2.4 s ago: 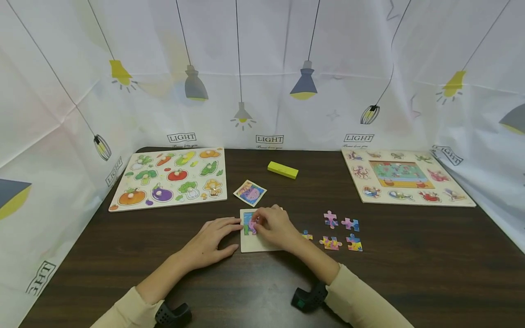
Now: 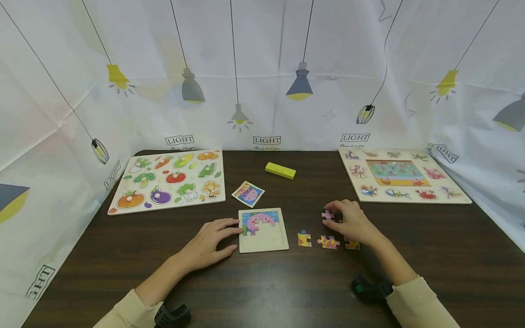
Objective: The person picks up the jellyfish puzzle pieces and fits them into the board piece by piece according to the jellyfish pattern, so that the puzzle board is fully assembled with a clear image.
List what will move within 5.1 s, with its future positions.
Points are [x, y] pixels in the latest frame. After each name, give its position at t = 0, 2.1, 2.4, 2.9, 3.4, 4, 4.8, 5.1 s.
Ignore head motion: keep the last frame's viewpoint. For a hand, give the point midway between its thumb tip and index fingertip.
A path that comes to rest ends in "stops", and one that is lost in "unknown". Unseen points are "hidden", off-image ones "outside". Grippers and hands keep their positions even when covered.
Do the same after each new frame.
pink and purple jigsaw piece: [328, 216] [310, 216] [299, 216] [283, 220] [268, 225] [262, 226] stops
right hand: [331, 214] [319, 207] [308, 208] [292, 211] [277, 217] [272, 219] [275, 222] [283, 220]

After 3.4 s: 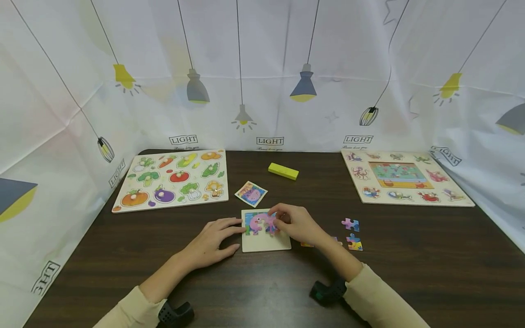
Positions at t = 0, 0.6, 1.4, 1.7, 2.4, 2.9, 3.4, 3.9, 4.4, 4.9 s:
right hand: [280, 218] [275, 219] [277, 222] [285, 220] [315, 217] [337, 216] [352, 216] [353, 221] [354, 221] [357, 216]

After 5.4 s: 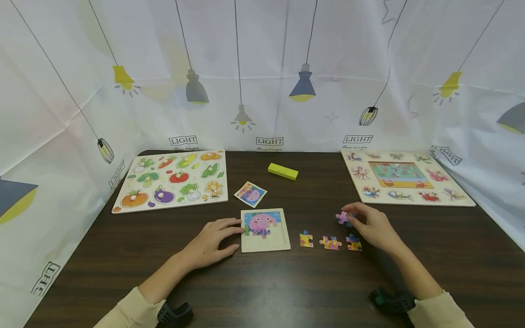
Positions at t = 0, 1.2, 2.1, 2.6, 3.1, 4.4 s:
pink and blue jigsaw piece: [345, 218] [312, 214] [277, 220] [275, 225] stops
right hand: [351, 213] [320, 210] [286, 216] [282, 222] [282, 222] [293, 219]

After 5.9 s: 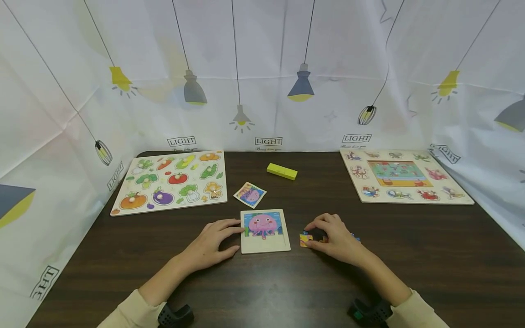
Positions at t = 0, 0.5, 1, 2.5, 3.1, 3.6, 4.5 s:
yellow corner jigsaw piece: [306, 240] [307, 240] [306, 238] [265, 238] [253, 241] stops
right hand: [313, 236] [313, 237] [314, 233] [273, 229] [262, 231] stops

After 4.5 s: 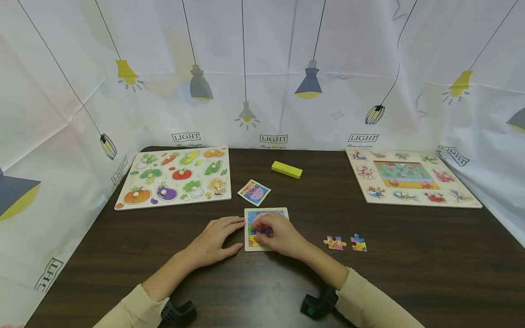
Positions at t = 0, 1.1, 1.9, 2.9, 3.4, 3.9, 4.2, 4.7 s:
right hand: [263, 232] [299, 226] [326, 227] [338, 240] [339, 238] [342, 234] [342, 230] [338, 224]

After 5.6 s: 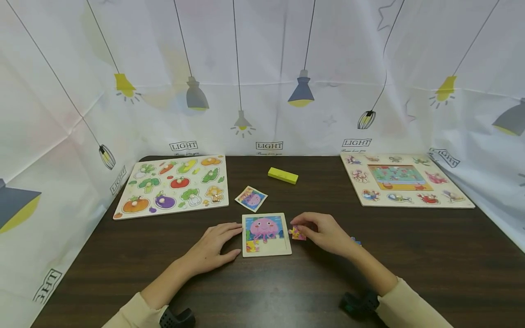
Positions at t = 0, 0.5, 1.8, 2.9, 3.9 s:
orange and pink jigsaw piece: [299, 233] [280, 234] [265, 243] stops
right hand: [302, 225] [286, 227] [270, 237] [283, 234] [324, 230]

